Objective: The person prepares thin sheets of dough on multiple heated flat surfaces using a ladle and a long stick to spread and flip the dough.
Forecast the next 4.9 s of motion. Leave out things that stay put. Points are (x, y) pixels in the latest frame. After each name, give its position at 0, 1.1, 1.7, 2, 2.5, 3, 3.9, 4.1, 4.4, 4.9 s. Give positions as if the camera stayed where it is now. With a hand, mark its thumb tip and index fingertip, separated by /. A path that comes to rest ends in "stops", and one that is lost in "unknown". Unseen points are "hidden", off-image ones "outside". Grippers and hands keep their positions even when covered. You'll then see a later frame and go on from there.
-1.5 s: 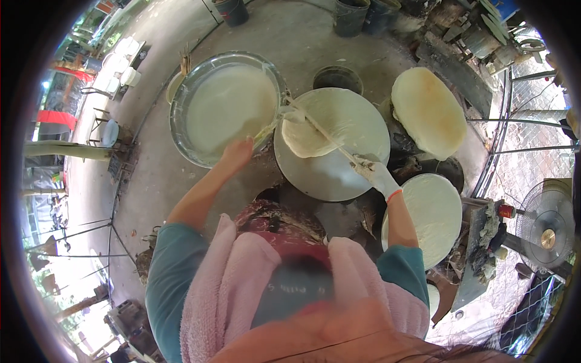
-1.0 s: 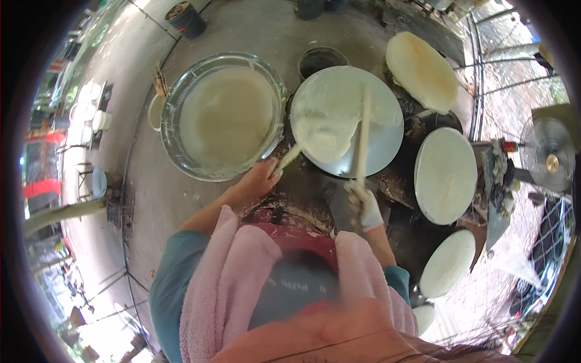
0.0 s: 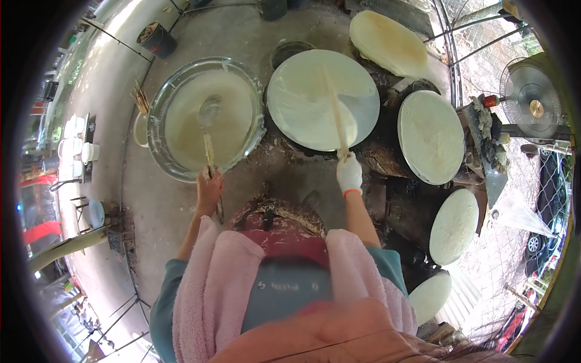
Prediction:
metal ladle: (208, 143) (238, 147) (320, 81) (337, 86) (313, 106) (337, 77) outside (349, 358) (365, 348) (386, 346)
long wooden stick: (338, 123) (340, 81) (367, 134) (356, 143) (316, 127) (335, 134) (307, 356) (326, 351) (330, 343) (330, 351)
left hand: (221, 172)/(221, 173) (251, 175)/(250, 178) (318, 96)/(314, 102) (331, 100)/(329, 103) (317, 107)/(318, 112) (321, 94)/(321, 104) outside (345, 356)/(342, 352) (359, 343)/(363, 340) (383, 342)/(385, 339)
right hand: (342, 153)/(344, 156) (360, 114)/(364, 108) (373, 162)/(371, 157) (345, 176)/(348, 169) (315, 158)/(313, 157) (325, 178)/(323, 178) (293, 345)/(293, 346) (313, 341)/(309, 342) (323, 338)/(323, 336) (324, 345)/(322, 344)

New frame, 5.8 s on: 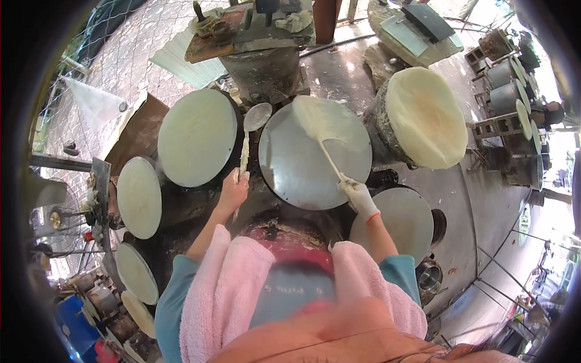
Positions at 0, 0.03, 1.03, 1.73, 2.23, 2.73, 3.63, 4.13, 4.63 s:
metal ladle: (245, 151) (243, 152) (226, 167) (249, 177) (226, 172) (206, 180) (240, 198) (239, 195) (254, 190)
long wooden stick: (329, 159) (326, 159) (334, 133) (316, 171) (280, 172) (296, 191) (325, 190) (344, 130) (356, 193)
left hand: (248, 176)/(244, 179) (245, 179)/(242, 180) (231, 186)/(228, 192) (241, 198)/(234, 197) (223, 199)/(221, 198) (206, 206)/(206, 207) (245, 223)/(241, 229) (242, 224)/(238, 229) (257, 213)/(253, 221)
right hand: (345, 184)/(345, 179) (344, 186)/(344, 180) (358, 164)/(355, 160) (350, 190)/(346, 182) (277, 189)/(277, 196) (292, 200)/(289, 205) (334, 216)/(342, 207) (354, 162)/(362, 153) (346, 219)/(346, 213)

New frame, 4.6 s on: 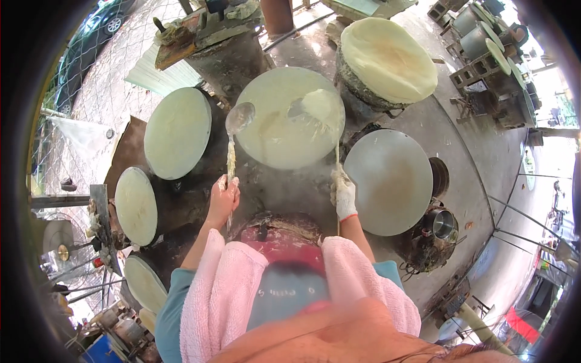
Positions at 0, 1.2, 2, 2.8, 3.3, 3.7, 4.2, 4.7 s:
metal ladle: (231, 156) (271, 138) (266, 115) (176, 183) (128, 267) (128, 307) (164, 335) (185, 357)
long wooden stick: (338, 145) (283, 146) (310, 145) (320, 148) (155, 176) (132, 157) (113, 176) (96, 243)
thin round dough sheet: (135, 206) (135, 206) (135, 206) (135, 206) (135, 206) (135, 206) (138, 213) (112, 258)
left hand: (238, 178)/(236, 187) (276, 139)/(277, 142) (272, 116)/(270, 117) (175, 189)/(180, 190) (132, 271)/(136, 271) (137, 316)/(134, 309) (173, 341)/(166, 335) (194, 360)/(187, 356)
right hand: (334, 173)/(333, 168) (291, 182)/(289, 183) (316, 162)/(317, 165) (318, 160)/(318, 162) (172, 191)/(173, 185) (141, 166)/(144, 162) (136, 176)/(134, 172) (112, 230)/(107, 226)

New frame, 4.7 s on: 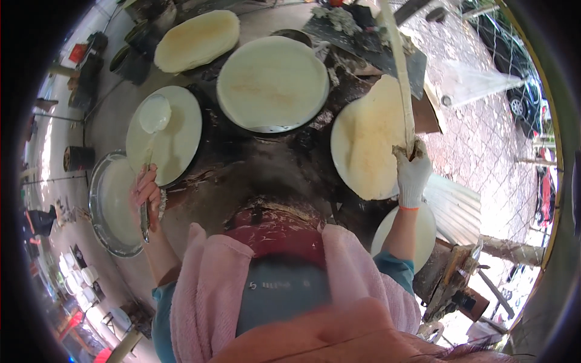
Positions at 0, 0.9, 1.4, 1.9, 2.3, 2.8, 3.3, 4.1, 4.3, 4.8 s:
metal ladle: (148, 154) (119, 198) (115, 200) (106, 202) (108, 217) (110, 229) (120, 219) (157, 226) (150, 235) (71, 252)
long wooden stick: (403, 86) (331, 50) (332, 80) outside outside (171, 79) (165, 86) (182, 220) (195, 236) (154, 205)
thin round dough sheet: (377, 138) (270, 82) (272, 84) (261, 71) outside (192, 41) (197, 41) stops
left hand: (142, 170)/(152, 166) (122, 213)/(126, 204) (116, 219)/(118, 213) (108, 214)/(112, 207) (110, 224)/(113, 216) (114, 243)/(114, 235) (127, 225)/(131, 227) (159, 228)/(163, 234) (152, 235)/(154, 237) (78, 260)/(82, 259)
right hand: (399, 149)/(408, 141) (318, 71)/(323, 70) (318, 104)/(324, 99) (290, 40)/(297, 33) outside (191, 62)/(189, 58) (192, 96)/(192, 83) (201, 245)/(206, 233) (220, 258)/(225, 250) (189, 252)/(186, 235)

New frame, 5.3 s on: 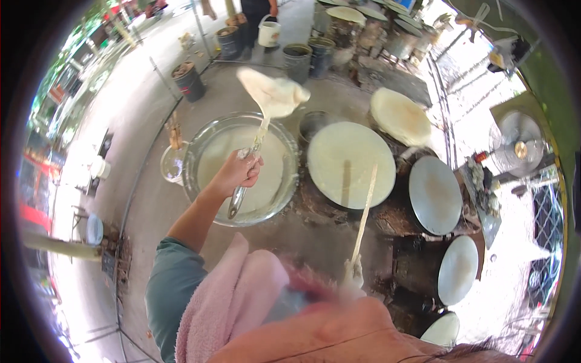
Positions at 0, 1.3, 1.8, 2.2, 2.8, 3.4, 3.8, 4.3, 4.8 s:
metal ladle: (261, 134) (437, 177) (419, 168) (408, 163) (388, 175) (388, 185) (386, 178) (393, 189) (406, 191)
long wooden stick: (362, 224) (442, 210) (451, 208) (447, 202) (437, 197) (435, 194) (434, 194) (434, 202) (428, 208)
left hand: (257, 153)/(262, 165) (430, 190)/(427, 182) (416, 183)/(413, 178) (409, 183)/(407, 185) (391, 195)/(388, 196) (391, 204)/(384, 204) (387, 193)/(379, 191) (385, 204)/(381, 202) (401, 205)/(398, 201)
right hand: (351, 263)/(360, 257) (435, 228)/(433, 228) (443, 231)/(440, 228) (447, 226)/(443, 225) (451, 221)/(447, 218) (450, 215)/(446, 214) (452, 213)/(448, 211) (448, 218)/(443, 215) (420, 221)/(417, 223)

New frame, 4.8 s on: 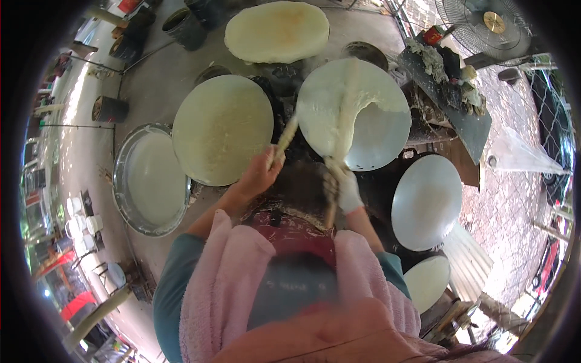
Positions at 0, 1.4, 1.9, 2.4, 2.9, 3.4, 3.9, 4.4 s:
metal ladle: (287, 136) (272, 155) (285, 155) (338, 111) (346, 112) (341, 102) (454, 175) (437, 183)
long wooden stick: (342, 141) (366, 153) (368, 97) (397, 150) (357, 153) (378, 147) (433, 229) (426, 239)
left hand: (282, 160)/(279, 155) (276, 183)/(276, 182) (291, 185)/(291, 189) (338, 129)/(331, 136) (346, 124)/(343, 127) (335, 107)/(340, 110) (446, 182)/(439, 189) (426, 192)/(424, 190)
right hand: (333, 163)/(331, 167) (378, 175)/(378, 169) (386, 137)/(390, 136) (392, 183)/(389, 177) (354, 186)/(349, 183) (358, 178)/(358, 174) (403, 249)/(408, 245) (408, 249)/(406, 245)

